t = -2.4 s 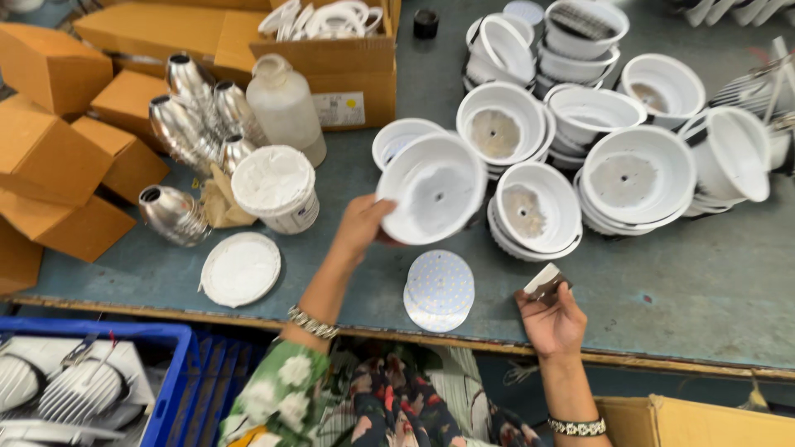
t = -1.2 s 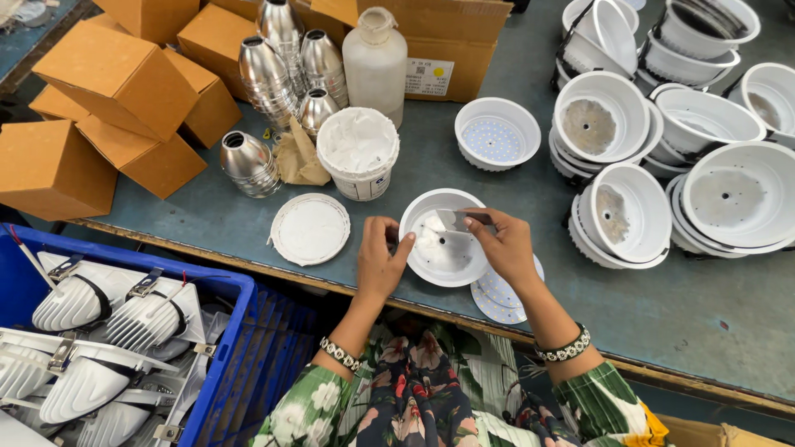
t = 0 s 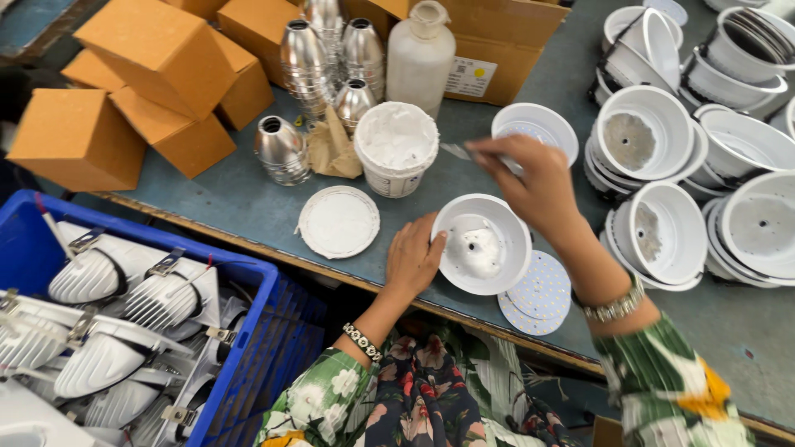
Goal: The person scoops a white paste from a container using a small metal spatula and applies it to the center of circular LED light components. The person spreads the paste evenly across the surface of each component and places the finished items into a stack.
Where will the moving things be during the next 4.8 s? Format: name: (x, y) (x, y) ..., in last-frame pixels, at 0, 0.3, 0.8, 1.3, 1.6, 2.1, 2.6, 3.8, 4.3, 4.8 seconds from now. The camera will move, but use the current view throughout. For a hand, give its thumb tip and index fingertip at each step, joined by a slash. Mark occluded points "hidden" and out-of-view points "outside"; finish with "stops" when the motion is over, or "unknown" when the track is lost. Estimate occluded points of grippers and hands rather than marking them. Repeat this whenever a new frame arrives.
small metal spatula: (467, 153) hidden hidden hidden (399, 109) (432, 113) (434, 112) (429, 130) (415, 147) (443, 130)
right hand: (482, 163)/(475, 149) (407, 103)/(407, 97) (410, 102)/(417, 88) (410, 104)/(410, 96) (406, 116)/(399, 105) (448, 117)/(442, 110) (443, 113)/(438, 105) (437, 132)/(433, 124) (416, 150)/(412, 142) (451, 126)/(447, 123)

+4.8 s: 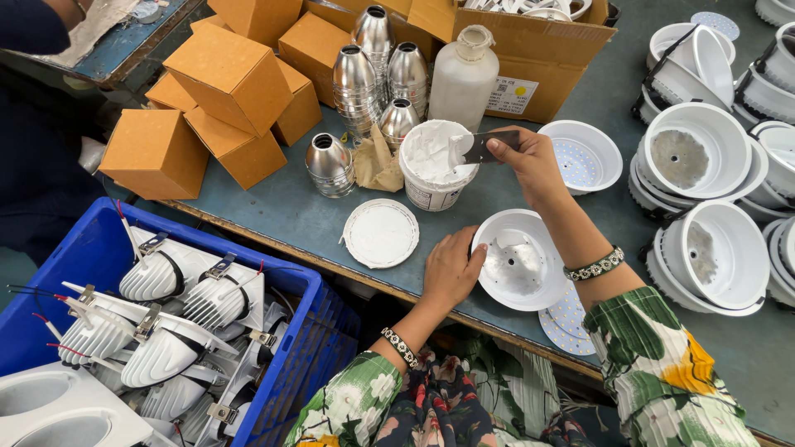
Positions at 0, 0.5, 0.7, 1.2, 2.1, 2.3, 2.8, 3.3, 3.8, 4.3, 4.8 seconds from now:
small metal spatula: (482, 147) (488, 170) (503, 139) (550, 223) (505, 251) (506, 258) (531, 248) (528, 255) (526, 281) (491, 264) (494, 263)
right hand: (490, 143)/(486, 140) (495, 160)/(492, 162) (520, 135)/(513, 136) (559, 229)/(556, 218) (527, 257)/(511, 247) (529, 271)/(513, 259) (545, 252)/(536, 245) (551, 268)/(532, 258) (544, 301)/(531, 285) (512, 274)/(498, 265) (510, 280)/(493, 267)

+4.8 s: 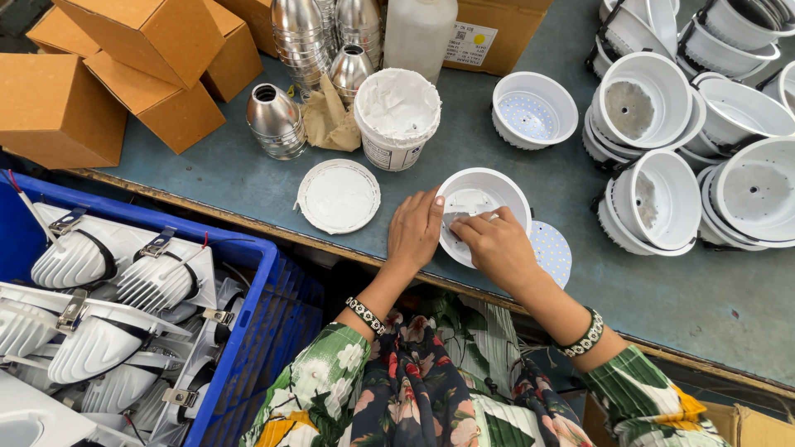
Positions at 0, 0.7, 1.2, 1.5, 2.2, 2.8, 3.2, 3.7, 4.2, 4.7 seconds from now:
small metal spatula: (456, 222) (484, 234) (519, 229) (509, 201) (483, 224) (487, 218) (574, 202) (622, 265) (652, 277) (651, 279)
round LED board disc: (548, 251) (548, 251) (548, 251) (548, 251) (548, 251) (548, 251) (548, 251) (548, 251) (614, 273) outside
left hand: (439, 197)/(441, 188) (436, 198)/(438, 188) (449, 248)/(426, 222) (431, 211)/(412, 212) (429, 213)/(426, 198) (427, 213)/(423, 196) (433, 193)/(418, 172) (560, 313)/(575, 247) (534, 292)/(546, 235) (629, 241)/(618, 173)
right hand: (472, 238)/(455, 226) (513, 243)/(490, 237) (526, 235)/(526, 225) (510, 205)/(509, 195) (502, 238)/(482, 227) (500, 223)/(490, 217) (577, 207)/(579, 193) (642, 274)/(638, 263) (668, 287)/(663, 280) (667, 291)/(662, 285)

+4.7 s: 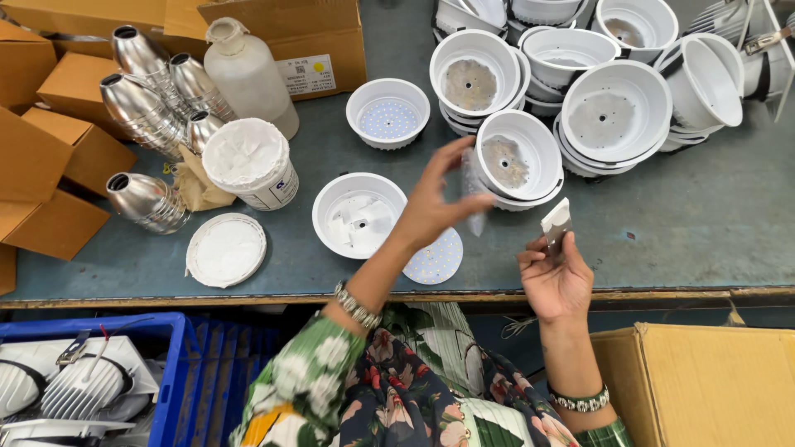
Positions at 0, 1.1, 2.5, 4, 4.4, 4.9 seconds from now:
small metal spatula: (555, 227) (412, 293) (414, 212) (300, 247) (314, 306) (310, 289)
round LED board disc: (473, 192) (332, 264) (310, 273) (246, 255) (246, 265) (218, 276)
left hand: (486, 205)/(469, 146) (391, 311)/(357, 224) (299, 270)/(347, 210) (217, 248)/(257, 205) (215, 260)/(254, 217) (215, 277)/(247, 214)
right hand: (572, 234)/(565, 230) (425, 309)/(417, 287) (427, 220)/(415, 201) (337, 250)/(310, 244) (351, 301)/(327, 302) (351, 296)/(320, 293)

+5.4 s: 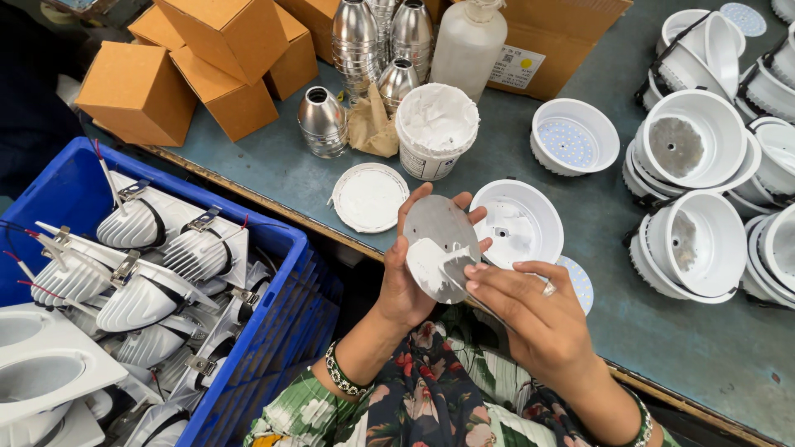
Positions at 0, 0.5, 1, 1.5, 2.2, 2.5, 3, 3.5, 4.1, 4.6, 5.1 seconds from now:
small metal spatula: (462, 274) (475, 300) (505, 252) (494, 258) (550, 265) (512, 262) (473, 267) (489, 276) (450, 300) (525, 202) (451, 132)
round LED board disc: (441, 248) (425, 232) (455, 267) (463, 276) (444, 264) (441, 268) (440, 257) (436, 260) (436, 263) (415, 259) (376, 252)
left hand: (397, 239)/(428, 184) (375, 220)/(405, 175) (447, 312)/(457, 199) (474, 347)/(458, 209) (427, 303)/(447, 194) (403, 289)/(452, 197) (398, 256)/(458, 198) (396, 258)/(460, 200) (395, 268)/(453, 198) (374, 253)/(423, 199) (330, 242)/(380, 209)
right hand: (491, 299)/(475, 282) (511, 322)/(495, 309) (517, 264)/(512, 241) (501, 265)/(497, 242) (560, 275)/(561, 256) (524, 273)/(521, 250) (493, 290)/(482, 269) (523, 307)/(515, 286) (486, 322)/(476, 302) (552, 218)/(547, 198) (457, 129)/(452, 121)

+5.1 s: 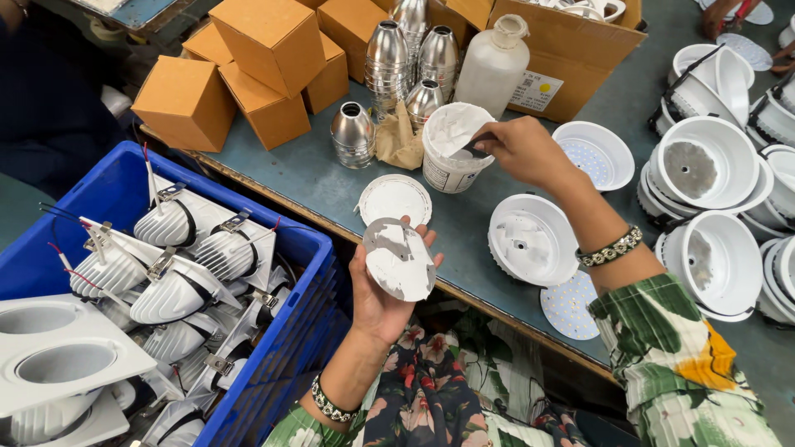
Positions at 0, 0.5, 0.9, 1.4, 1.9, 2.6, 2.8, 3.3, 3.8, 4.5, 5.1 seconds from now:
small metal spatula: (472, 149) (488, 149) (459, 215) (488, 233) (467, 255) (477, 264) (463, 258) (477, 265) (487, 260) (484, 278) (525, 267)
round LED board disc: (399, 258) (431, 230) (443, 243) (445, 251) (451, 262) (462, 265) (459, 265) (459, 266) (457, 260) (466, 263) (456, 258)
left hand: (357, 245)/(403, 218) (389, 210)/(440, 203) (398, 221)/(456, 204) (404, 238)/(461, 202) (429, 278)/(461, 208) (450, 295)/(461, 209) (435, 281)/(462, 209) (428, 275)/(465, 210) (423, 263)/(461, 208) (437, 272)/(472, 206) (406, 245)/(477, 208)
right hand: (479, 146)/(473, 139) (499, 145)/(491, 139) (478, 235)/(469, 219) (517, 259)/(507, 239) (495, 282)/(484, 257) (485, 277)/(481, 251) (479, 289)/(475, 265) (490, 296)/(487, 272) (520, 291)/(505, 275) (503, 304)/(500, 279) (553, 290)/(553, 275)

